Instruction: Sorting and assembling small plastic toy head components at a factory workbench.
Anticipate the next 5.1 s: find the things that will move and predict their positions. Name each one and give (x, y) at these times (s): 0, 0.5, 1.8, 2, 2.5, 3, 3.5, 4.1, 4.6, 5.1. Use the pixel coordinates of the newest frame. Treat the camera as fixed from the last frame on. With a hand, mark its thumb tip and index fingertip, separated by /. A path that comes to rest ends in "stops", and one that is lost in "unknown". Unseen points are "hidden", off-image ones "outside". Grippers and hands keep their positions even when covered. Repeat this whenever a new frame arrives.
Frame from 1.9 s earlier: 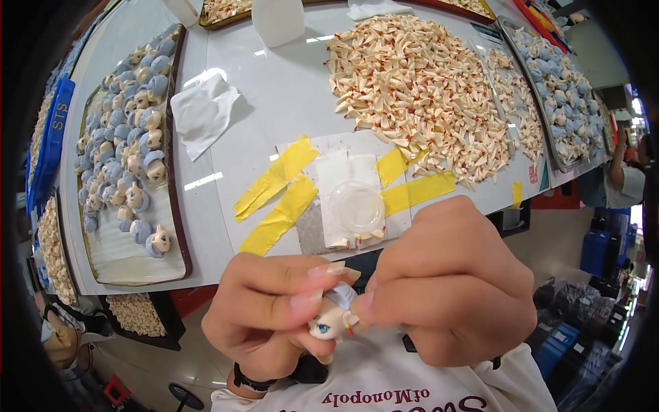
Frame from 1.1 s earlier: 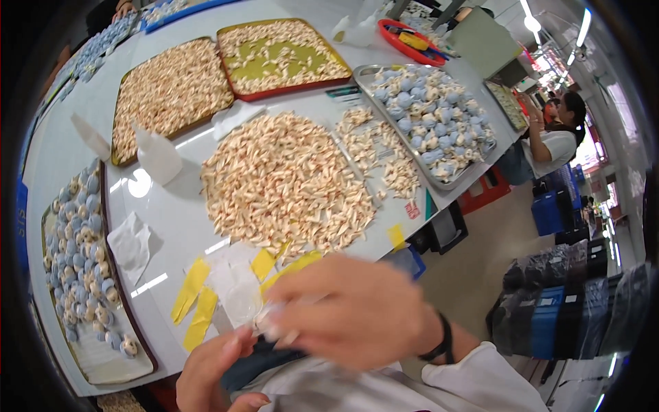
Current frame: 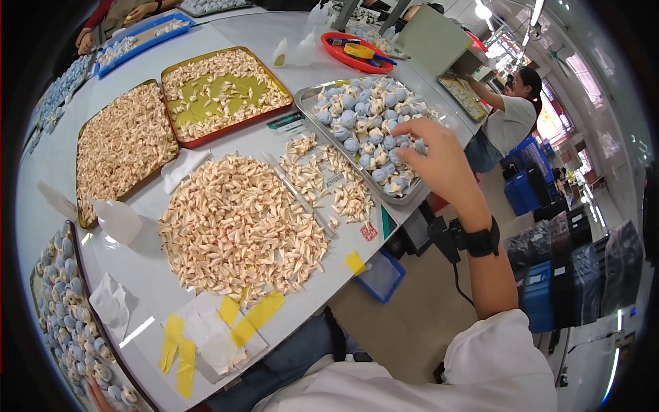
blue-haired toy head: (129, 394) hidden (202, 402) (192, 411) (212, 411) (210, 401) (220, 400) (198, 394) (212, 403) outside
small cream toy ear: hidden hidden (301, 320) (253, 364) outside (246, 335) (222, 354) (229, 355) (254, 411) hidden
left hand: (133, 408)/(96, 382) (130, 390)/(113, 369) outside/(183, 388) outside/(187, 394) outside/(204, 395) outside/(201, 387) outside/(204, 388) outside/(187, 380) outside/(204, 385) outside/(225, 406)
right hand: (406, 147)/(405, 129) (364, 195)/(364, 185) (305, 311)/(297, 305) (251, 357)/(252, 352) outside (249, 344)/(247, 327) (226, 342)/(210, 341) (235, 338)/(216, 343) (248, 390)/(242, 395) (255, 404)/outside

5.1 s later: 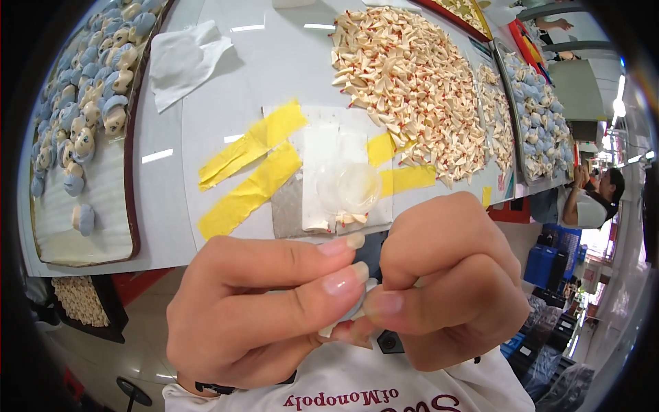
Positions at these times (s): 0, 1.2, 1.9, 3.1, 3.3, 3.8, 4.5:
blue-haired toy head: (348, 311) (200, 217) (203, 215) (228, 231) (231, 229) (299, 264) (303, 260)
small cream toy ear: hidden hidden (559, 165) (385, 192) (360, 203) (352, 257) (322, 252)
left hand: (331, 305)/(343, 283) (241, 240)/(177, 180) (235, 243)/(184, 172) (262, 293)/(212, 196) (278, 299)/(215, 188) (331, 332)/(266, 209) (331, 334)/(264, 207)
right hand: (357, 294)/(391, 313) (487, 89)/(479, 77) (563, 178)/(554, 149) (416, 203)/(409, 187) (396, 213)/(390, 195) (358, 274)/(385, 245) (338, 269)/(361, 244)

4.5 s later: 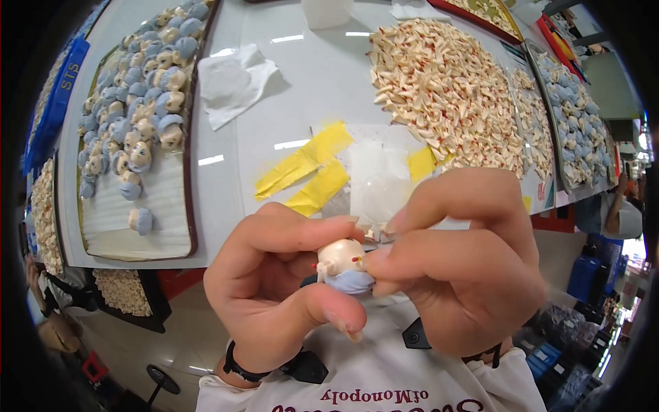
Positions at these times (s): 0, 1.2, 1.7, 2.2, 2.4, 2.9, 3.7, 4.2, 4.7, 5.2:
translucent glue bottle: (327, 12) (327, 12) (327, 12) (336, 2) outside (517, 165) (507, 165) (524, 182) (527, 204) (532, 211)
left hand: (361, 329)/(314, 219) (227, 220)/(215, 204) (239, 231)/(195, 218) (252, 221)/(224, 244) (257, 228)/(230, 250) (260, 224)/(248, 216) (261, 218)/(270, 198) (265, 219)/(271, 204) (269, 219)/(277, 205) (272, 215)/(273, 204)
right hand: (376, 275)/(395, 255) (604, 122)/(605, 108) (601, 93)/(605, 76) (338, 16)/outside outside (526, 199)/(500, 103) (506, 199)/(504, 136) (543, 210)/(531, 141) (510, 299)/(540, 164) (507, 317)/(544, 173)

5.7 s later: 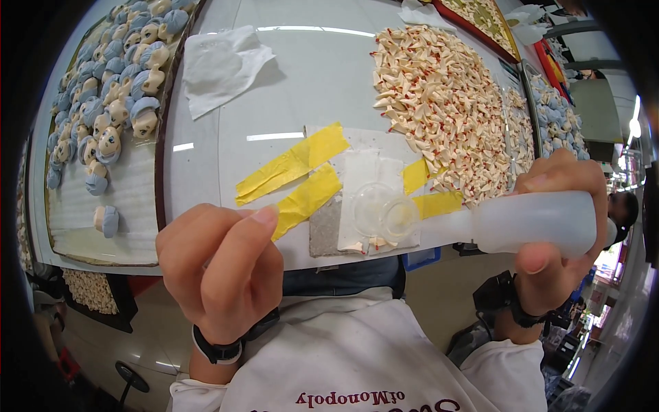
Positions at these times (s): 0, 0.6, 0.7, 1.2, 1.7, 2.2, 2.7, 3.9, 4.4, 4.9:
blue-haired toy head: (106, 220) (106, 220) (106, 220) (106, 220) (106, 220) (106, 220) (106, 220) (227, 272) (285, 280) (316, 277)
translucent glue bottle: (527, 222) (514, 162) (507, 139) outside (345, 3) stops
small cream toy ear: hidden hidden hidden hidden hidden hidden hidden (534, 181) (459, 201) (418, 214)
left hand: (252, 225)/(264, 213) (253, 227)/(272, 212) (255, 228)/(275, 214) (261, 230)/(277, 222) (262, 232)/(282, 225) (251, 244)/(261, 243) (53, 222)/(45, 183) (279, 331)/(241, 264) (323, 339)/(290, 268) (326, 313)/(314, 243)
right hand: (518, 292)/(536, 178) (535, 168)/(534, 133) (531, 150)/(535, 113) outside (486, 75)/(471, 38) (521, 135)/(520, 124) (525, 127)/(528, 123) (533, 188)/(546, 176) (460, 207)/(476, 183) (428, 218)/(450, 200)

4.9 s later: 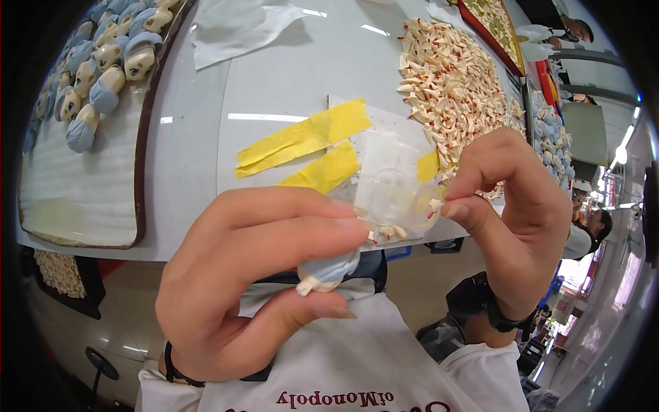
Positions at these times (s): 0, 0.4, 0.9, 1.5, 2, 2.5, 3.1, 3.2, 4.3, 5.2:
blue-haired toy head: (327, 268) (348, 261) (373, 285) (401, 313) (242, 243) (241, 232) (232, 236) (232, 234) (333, 277) (368, 310)
small cream toy ear: (436, 206) (433, 203) (458, 325) (333, 297) (222, 253) (221, 247) (210, 246) (211, 244) hidden hidden
small cream toy ear: hidden hidden hidden hidden hidden hidden (518, 123) (521, 125) (427, 208) (396, 309)
left hand: (335, 308)/(333, 228) (357, 310)/(356, 225) (405, 357)/(360, 224) (325, 299)/(398, 290) (287, 282)/(233, 188) (286, 276)/(220, 181) (275, 271)/(218, 200) (275, 268)/(219, 198) (350, 324)/(324, 241) (380, 356)/(349, 269)
right hand: (446, 212)/(468, 195) (447, 199)/(466, 188) (456, 349)/(511, 292) (411, 288)/(457, 311) (487, 148)/(486, 129) (505, 131)/(512, 127) (523, 132)/(526, 123) (526, 133)/(529, 124) (440, 212)/(458, 212) (399, 297)/(437, 311)

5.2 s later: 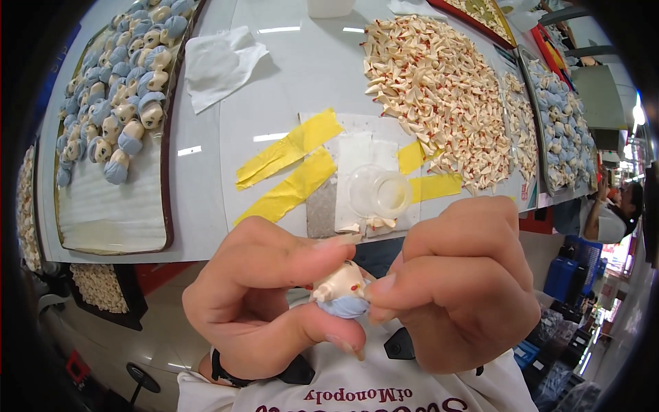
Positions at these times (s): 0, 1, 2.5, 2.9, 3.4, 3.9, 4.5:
blue-haired toy head: (116, 168) (116, 168) (137, 211) (172, 241) (253, 278) (282, 255) (257, 266)
small cream toy ear: hidden hidden hidden hidden (528, 161) (462, 167) (411, 190)
left hand: (358, 336)/(317, 251) (132, 186)/(117, 135) (131, 228)/(127, 188) (220, 276)/(163, 233) (274, 314)/(233, 230) (307, 298)/(270, 205) (295, 336)/(256, 241)
right hand: (376, 279)/(397, 288) (581, 135)/(583, 124) (532, 136)/(534, 133) (572, 146)/(572, 128) (532, 163)/(542, 149) (475, 172)/(488, 157) (425, 193)/(433, 175)

